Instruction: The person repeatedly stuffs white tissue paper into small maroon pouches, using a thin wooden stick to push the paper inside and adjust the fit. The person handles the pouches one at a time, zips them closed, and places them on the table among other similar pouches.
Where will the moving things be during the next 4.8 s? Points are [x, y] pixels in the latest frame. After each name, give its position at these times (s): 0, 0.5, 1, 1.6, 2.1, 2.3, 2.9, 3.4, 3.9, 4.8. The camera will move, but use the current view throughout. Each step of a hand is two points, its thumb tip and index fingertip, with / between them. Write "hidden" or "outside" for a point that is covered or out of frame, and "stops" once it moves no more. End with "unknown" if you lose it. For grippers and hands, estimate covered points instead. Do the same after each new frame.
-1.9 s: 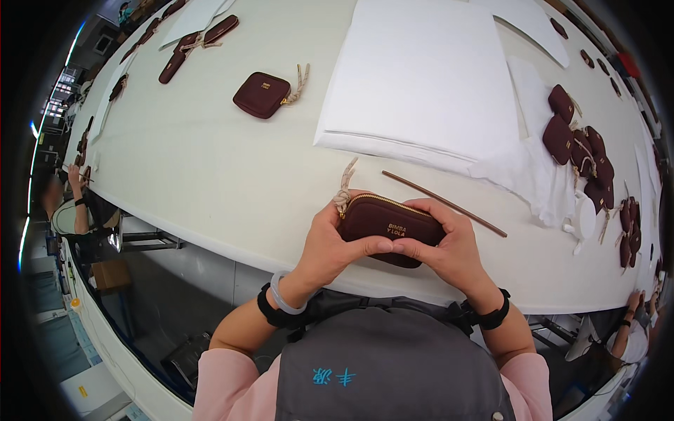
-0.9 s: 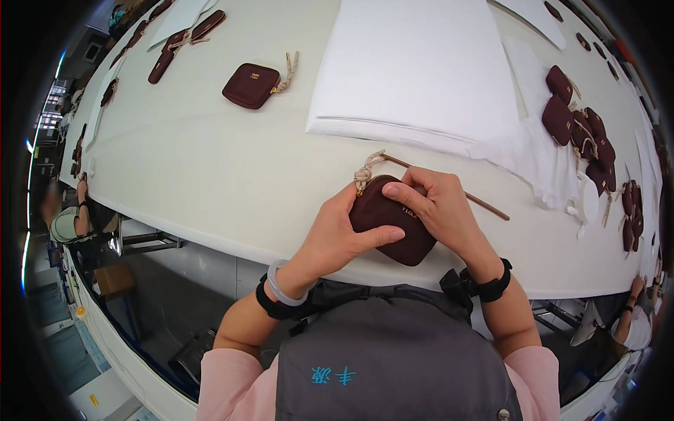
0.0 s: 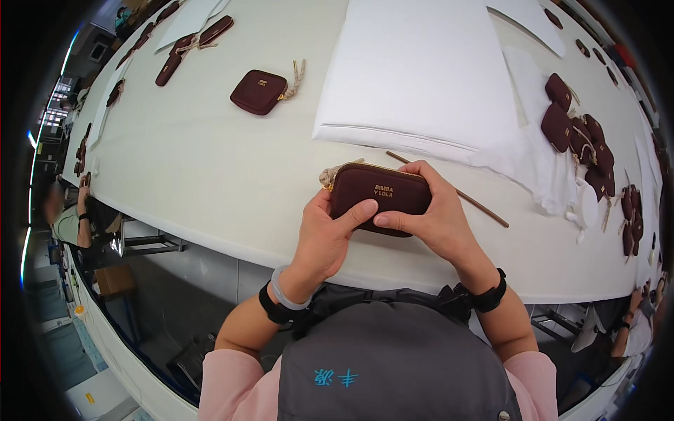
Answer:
maroon zip pouch: [380, 198] [380, 198] [385, 213] [373, 204] [367, 192] [363, 184] [382, 194] [381, 201] [575, 157] [585, 160]
maroon zip pouch: [258, 92] [258, 92] [258, 92] [258, 92] [258, 92] [258, 92] [258, 92] [258, 92] [258, 92] [347, 175]
thin wooden stick: [451, 187] [451, 187] [451, 187] [451, 187] [451, 187] [451, 187] [451, 187] [451, 187] [451, 187] [463, 170]
left hand: [368, 200]/[361, 180] [356, 184]/[363, 176] [396, 227]/[372, 187] [362, 187]/[367, 176] [332, 167]/[353, 163] [347, 175]/[354, 162] [336, 170]/[368, 168] [331, 171]/[370, 172] [257, 105]/[249, 96] [321, 168]/[321, 140]
right hand: [378, 218]/[396, 182] [390, 181]/[395, 179] [384, 186]/[400, 202] [388, 177]/[387, 171] [389, 192]/[383, 177] [393, 185]/[388, 187] [415, 177]/[401, 184] [398, 213]/[403, 195] [558, 185]/[545, 178] [446, 187]/[440, 165]

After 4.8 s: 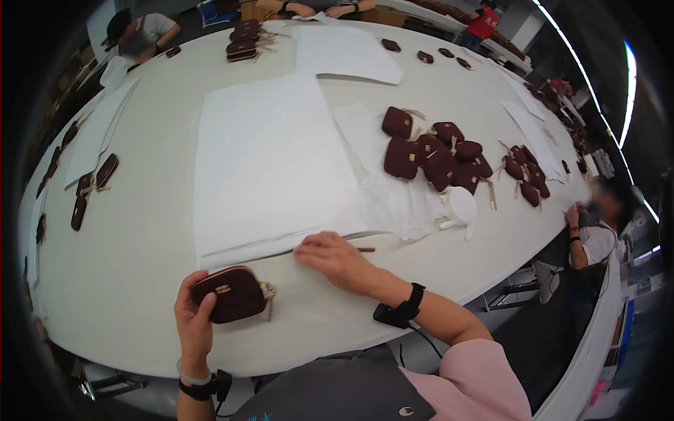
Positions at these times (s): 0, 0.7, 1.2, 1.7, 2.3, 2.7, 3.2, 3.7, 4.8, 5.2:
maroon zip pouch: [229, 295] [287, 310] [287, 309] [293, 304] [292, 346] [271, 297] [259, 282] [257, 282] [273, 297] [268, 287]
left hand: [211, 294]/[203, 271] [270, 320]/[272, 317] [272, 321]/[274, 317] [275, 326]/[271, 323] [278, 374]/[272, 366] [258, 316]/[262, 308] [259, 311]/[260, 295] [267, 313]/[267, 306] [266, 322]/[269, 314] [261, 312]/[262, 304]
right hand: [312, 269]/[298, 256] [326, 306]/[316, 301] [326, 316]/[315, 309] [321, 306]/[319, 303] [330, 355]/[334, 340] [305, 296]/[306, 294] [283, 294]/[286, 291] [273, 299]/[277, 295] [310, 304]/[299, 300] [304, 294]/[293, 291]

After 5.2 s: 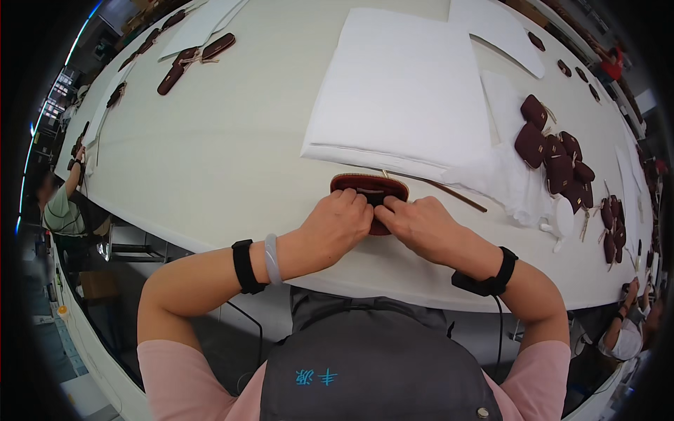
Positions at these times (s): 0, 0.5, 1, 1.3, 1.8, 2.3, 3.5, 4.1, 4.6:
maroon zip pouch: [370, 200] [374, 190] [376, 203] [373, 193] [362, 197] [361, 212] [369, 210] stops
white tissue paper sheet: [400, 87] [400, 87] [400, 87] [400, 87] [400, 87] [397, 97] [397, 93] [391, 88] [389, 100]
left hand: [347, 224]/[352, 217] [358, 212]/[363, 204] [356, 224]/[353, 223] [360, 215]/[358, 213] [349, 215]/[370, 204] [344, 243]/[376, 220] [352, 251]/[383, 219] [354, 251]/[380, 221] [356, 246]/[382, 220]
right hand: [399, 224]/[392, 216] [401, 204]/[394, 198] [401, 228]/[398, 222] [400, 226]/[401, 218] [421, 172]/[420, 157] [430, 130]/[428, 118] [444, 80]/[442, 79] [423, 86]/[427, 74] [395, 115]/[404, 97]

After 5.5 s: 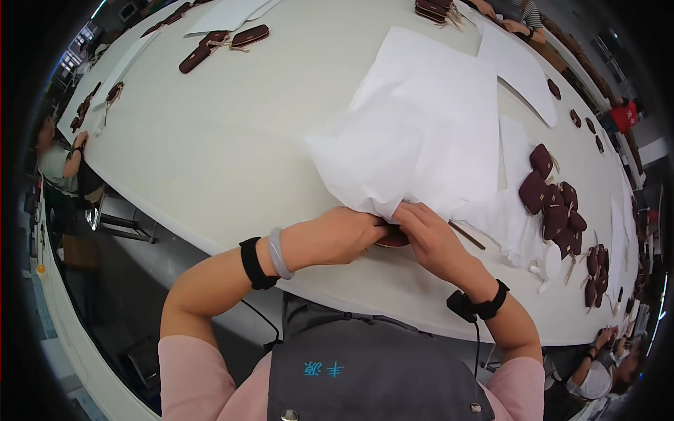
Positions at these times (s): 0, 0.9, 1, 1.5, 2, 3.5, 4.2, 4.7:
maroon zip pouch: [388, 234] [365, 304] [366, 304] [363, 303] [360, 298] [372, 302] [362, 298] [360, 300]
white tissue paper sheet: [400, 158] [371, 207] [369, 208] [370, 203] [363, 207] [379, 206] [364, 195] [337, 197]
left hand: [364, 252]/[382, 243] [348, 303]/[351, 296] [350, 305]/[351, 297] [362, 291]/[353, 279] [351, 296]/[341, 287] [269, 166]/[275, 155] [353, 301]/[353, 282] [353, 306]/[348, 291]
right hand: [403, 233]/[392, 207] [398, 297]/[366, 287] [396, 307]/[368, 289] [387, 326]/[387, 316] [388, 311]/[373, 276] [376, 319]/[381, 311] [378, 291]/[361, 269] [358, 289]/[358, 283]

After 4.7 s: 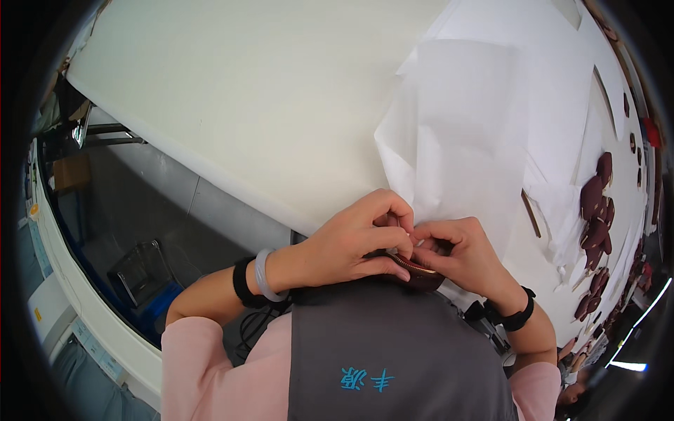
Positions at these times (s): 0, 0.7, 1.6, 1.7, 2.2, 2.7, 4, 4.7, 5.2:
maroon zip pouch: [413, 270] [413, 267] [420, 267] [417, 267] [418, 281] [422, 287] [510, 198] [461, 149] [532, 219]
white tissue paper sheet: [458, 142] [469, 124] [433, 125] [395, 124] [405, 135] [391, 132] [580, 241] [556, 192] [587, 262]
left hand: [403, 279]/[403, 259] [411, 276]/[407, 254] [426, 259]/[432, 232] [411, 276]/[419, 247] [387, 289]/[420, 269] [391, 295]/[408, 284] [519, 220]/[513, 176] [475, 119]/[466, 113] [533, 242]/[535, 151]
right hand: [411, 253]/[411, 243] [432, 270]/[418, 263] [472, 271]/[470, 247] [482, 315]/[477, 302] [455, 272]/[457, 245] [437, 270]/[438, 265] [501, 235]/[464, 214] [506, 258]/[521, 228] [576, 295]/[539, 226]

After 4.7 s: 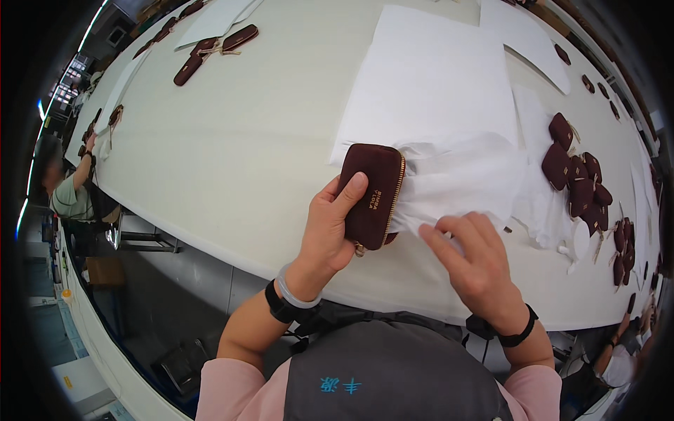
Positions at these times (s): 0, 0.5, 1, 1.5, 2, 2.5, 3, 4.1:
maroon zip pouch: [370, 196] [406, 214] [445, 252] [439, 262] [440, 288] [418, 287] [406, 266] [407, 281]
white tissue paper sheet: [458, 184] [488, 217] [513, 205] [523, 228] [541, 252] [517, 242] [514, 234] [480, 242]
left hand: [361, 173]/[370, 170] [412, 229]/[393, 170] [445, 292]/[456, 212] [451, 300]/[440, 231] [446, 320]/[453, 262] [442, 312]/[439, 284] [429, 296]/[431, 261] [427, 271]/[457, 246]
right hand: [443, 256]/[433, 227] [486, 248]/[432, 217] [490, 270]/[441, 229] [472, 311]/[437, 258] [436, 326]/[423, 284] [421, 324]/[419, 288] [417, 288]/[418, 278] [441, 281]/[405, 265]

